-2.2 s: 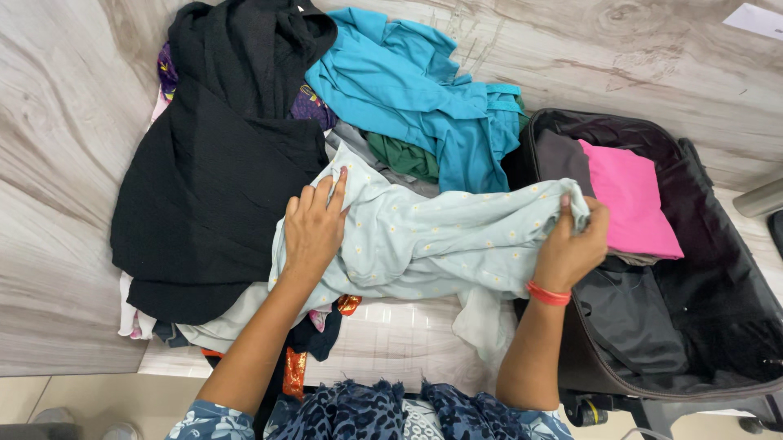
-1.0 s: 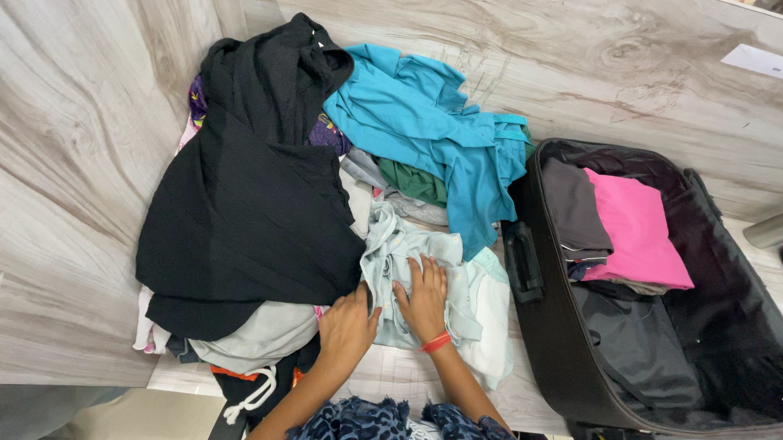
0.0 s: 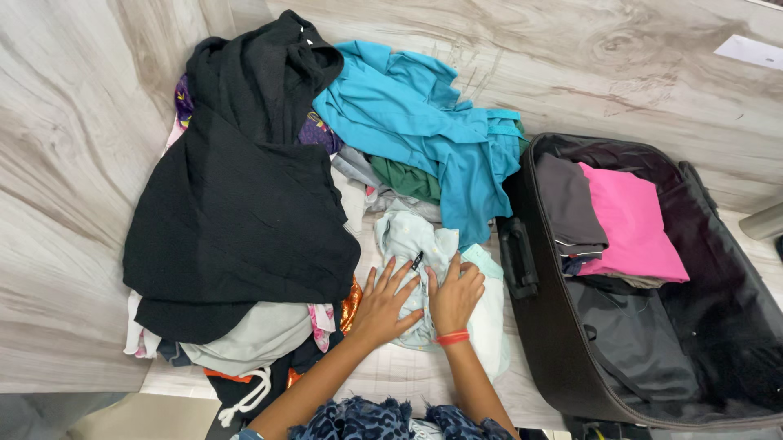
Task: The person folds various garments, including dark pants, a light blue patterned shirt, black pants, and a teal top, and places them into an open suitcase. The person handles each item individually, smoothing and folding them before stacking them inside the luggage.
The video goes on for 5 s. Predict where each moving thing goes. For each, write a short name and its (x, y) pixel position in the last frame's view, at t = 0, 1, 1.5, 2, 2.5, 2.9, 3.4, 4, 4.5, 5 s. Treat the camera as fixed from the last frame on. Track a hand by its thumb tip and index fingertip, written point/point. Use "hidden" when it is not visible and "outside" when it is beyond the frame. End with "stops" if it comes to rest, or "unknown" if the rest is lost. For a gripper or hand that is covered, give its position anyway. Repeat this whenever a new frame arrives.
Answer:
light blue patterned shirt: (416, 271) (487, 248) (673, 189) (641, 218) (632, 204) (633, 218) stops
black pants with white drawstring: (242, 193) (242, 193) (242, 193) (242, 193) (242, 193) (242, 193) (245, 195) (349, 174) (392, 267) (430, 228)
left hand: (422, 314)/(419, 278) (408, 292)/(401, 271) (412, 305)/(415, 291) (407, 297)/(409, 289) (400, 299)/(405, 293) (403, 299)/(408, 295) (401, 300)/(404, 298) (410, 304)/(412, 303) (389, 281)/(384, 247) (438, 239)/(406, 196)
right hand: (428, 269)/(456, 254) (503, 228)/(511, 207) (711, 161)/(721, 142) (679, 193)/(693, 197) (577, 204)/(591, 189) (441, 146)/(449, 131) (282, 118)/(309, 89) (491, 172)/(508, 163) (419, 212)/(425, 184) (488, 192)/(519, 173)

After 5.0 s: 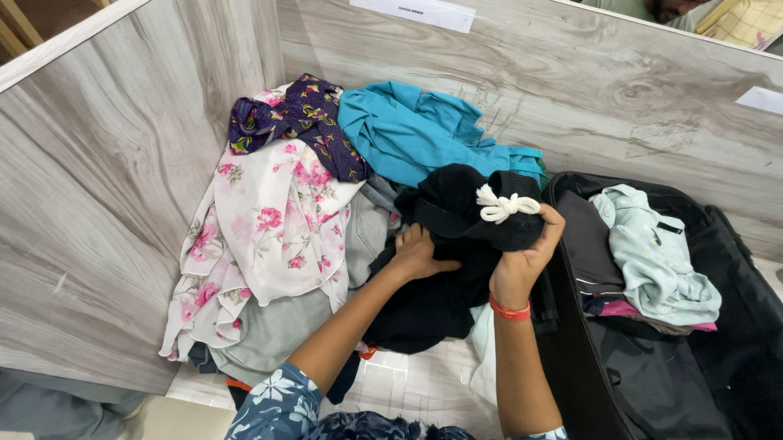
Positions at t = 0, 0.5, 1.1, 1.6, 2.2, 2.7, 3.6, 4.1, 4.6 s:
black pants with white drawstring: (447, 257) (434, 287) (436, 298) (427, 289) (453, 273) (510, 209) (510, 199) (503, 205) (463, 218)
left hand: (456, 268)/(425, 225) (420, 227)/(418, 221) (425, 269)/(438, 258) (424, 263)/(437, 236) (436, 189)/(453, 153) (665, 81)/(676, 21) (449, 85)/(433, 52) (464, 52)/(459, 37) outside
right hand: (501, 223)/(531, 205) (502, 254)/(504, 240) (506, 287)/(502, 247) (506, 261)/(509, 246) (541, 331)/(535, 294) (441, 242)/(530, 197) (662, 162)/(686, 144) (654, 138)/(666, 118) (575, 239)/(566, 234)

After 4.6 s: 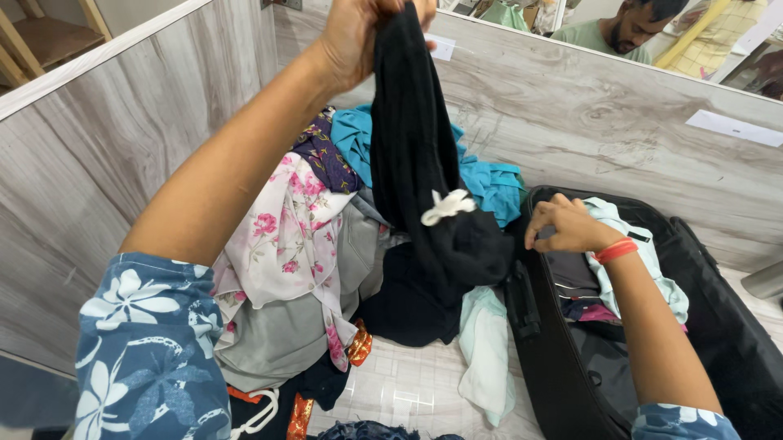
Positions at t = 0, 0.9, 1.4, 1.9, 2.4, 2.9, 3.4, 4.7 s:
black pants with white drawstring: (428, 208) (416, 203) (421, 210) (392, 237) (421, 249) (405, 237) (421, 265) (426, 251)
left hand: outside/(416, 27) (389, 16)/(374, 10) (387, 101)/(384, 71) (432, 128)/(427, 106) (477, 160)/(476, 134) (367, 122)/(357, 109) (353, 194)/(394, 177) (487, 177)/(433, 131)
right hand: (541, 254)/(533, 250) (519, 199)/(523, 176) (551, 194)/(569, 159) (502, 194)/(505, 193) (473, 233)/(490, 219) (537, 217)/(525, 206) (527, 198)/(537, 188) (458, 216)/(477, 204)

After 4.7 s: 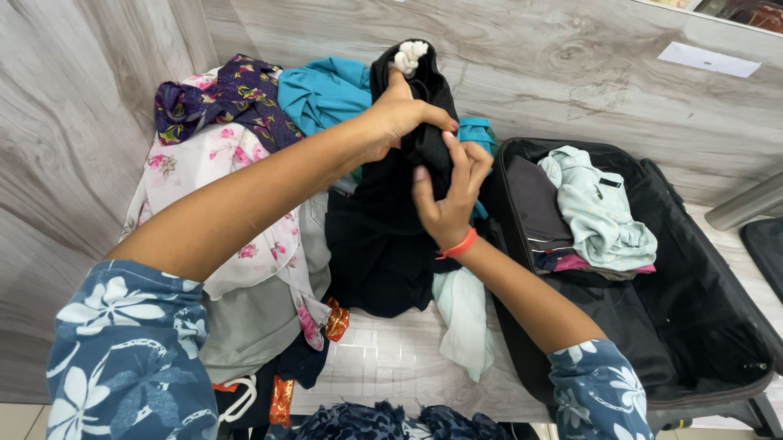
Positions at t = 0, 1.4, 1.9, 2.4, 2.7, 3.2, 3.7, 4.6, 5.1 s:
black pants with white drawstring: (391, 208) (410, 148) (430, 142) (390, 162) (367, 187) (375, 177) (374, 205) (349, 160) (337, 163)
right hand: (424, 167)/(444, 151) (434, 221)/(425, 204) (385, 199)/(403, 198) (538, 149)/(520, 155) (476, 218)/(474, 206) (505, 153)/(498, 151) (449, 179)/(442, 182) (427, 245)/(418, 230) (399, 262)/(388, 249)

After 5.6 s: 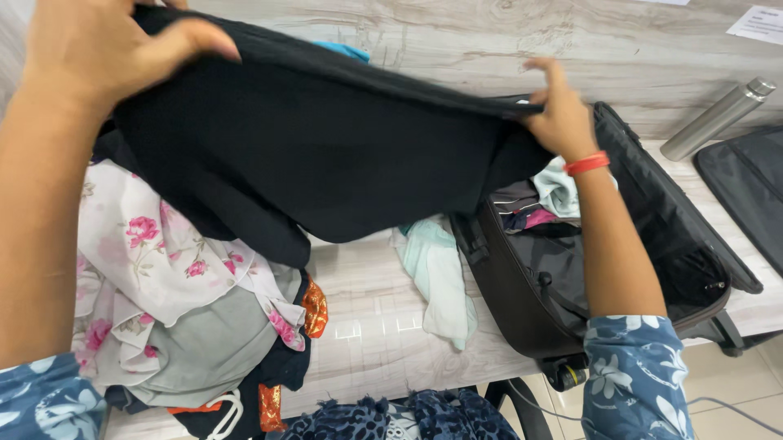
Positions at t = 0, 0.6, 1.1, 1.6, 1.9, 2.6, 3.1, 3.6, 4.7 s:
black pants with white drawstring: (330, 147) (392, 149) (404, 125) (373, 134) (379, 204) (386, 162) (376, 168) (337, 150) (339, 176)
left hand: (216, 59)/(176, 13) (264, 135)/(248, 121) (182, 84)/(173, 68) (85, 179)/(96, 156) (148, 248)/(165, 222) (274, 124)/(273, 119) (279, 190)/(284, 158) (169, 116)/(185, 111) (150, 140)/(121, 142)
right hand: (519, 118)/(533, 74) (763, 41)/(741, 36) outside/(771, 36) outside/(763, 111) (701, 147)/(697, 148) (590, 161)/(599, 127) (538, 171)/(537, 158) (604, 162)/(600, 149) (562, 161)/(565, 156)

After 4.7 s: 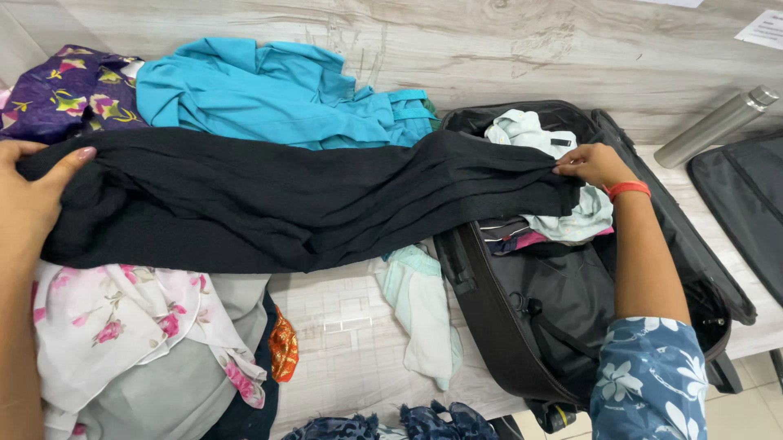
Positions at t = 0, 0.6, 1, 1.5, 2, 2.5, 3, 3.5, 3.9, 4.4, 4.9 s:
black pants with white drawstring: (312, 196) (307, 200) (296, 194) (320, 204) (325, 167) (355, 188) (358, 201) (375, 204) (363, 222) (341, 289) (314, 323)
left hand: (85, 162)/(50, 164) (77, 172)/(41, 174) (80, 182)/outside (144, 157)/(101, 120) (293, 194)/(277, 170) (316, 201)/(294, 185) (323, 229)/(319, 201) (310, 344)/(326, 329) (362, 259)/(379, 237) (270, 305)/(295, 298) (266, 321)/(286, 324)
right hand: (555, 172)/(559, 165) (579, 165)/(573, 156) (406, 147)/(392, 139) (117, 234)/(151, 141) (286, 163)/(288, 116) (361, 223)/(377, 167) (300, 235)/(334, 194) (373, 191)/(361, 177) (413, 220)/(374, 204) (426, 278)/(419, 279) (344, 261)/(372, 231)

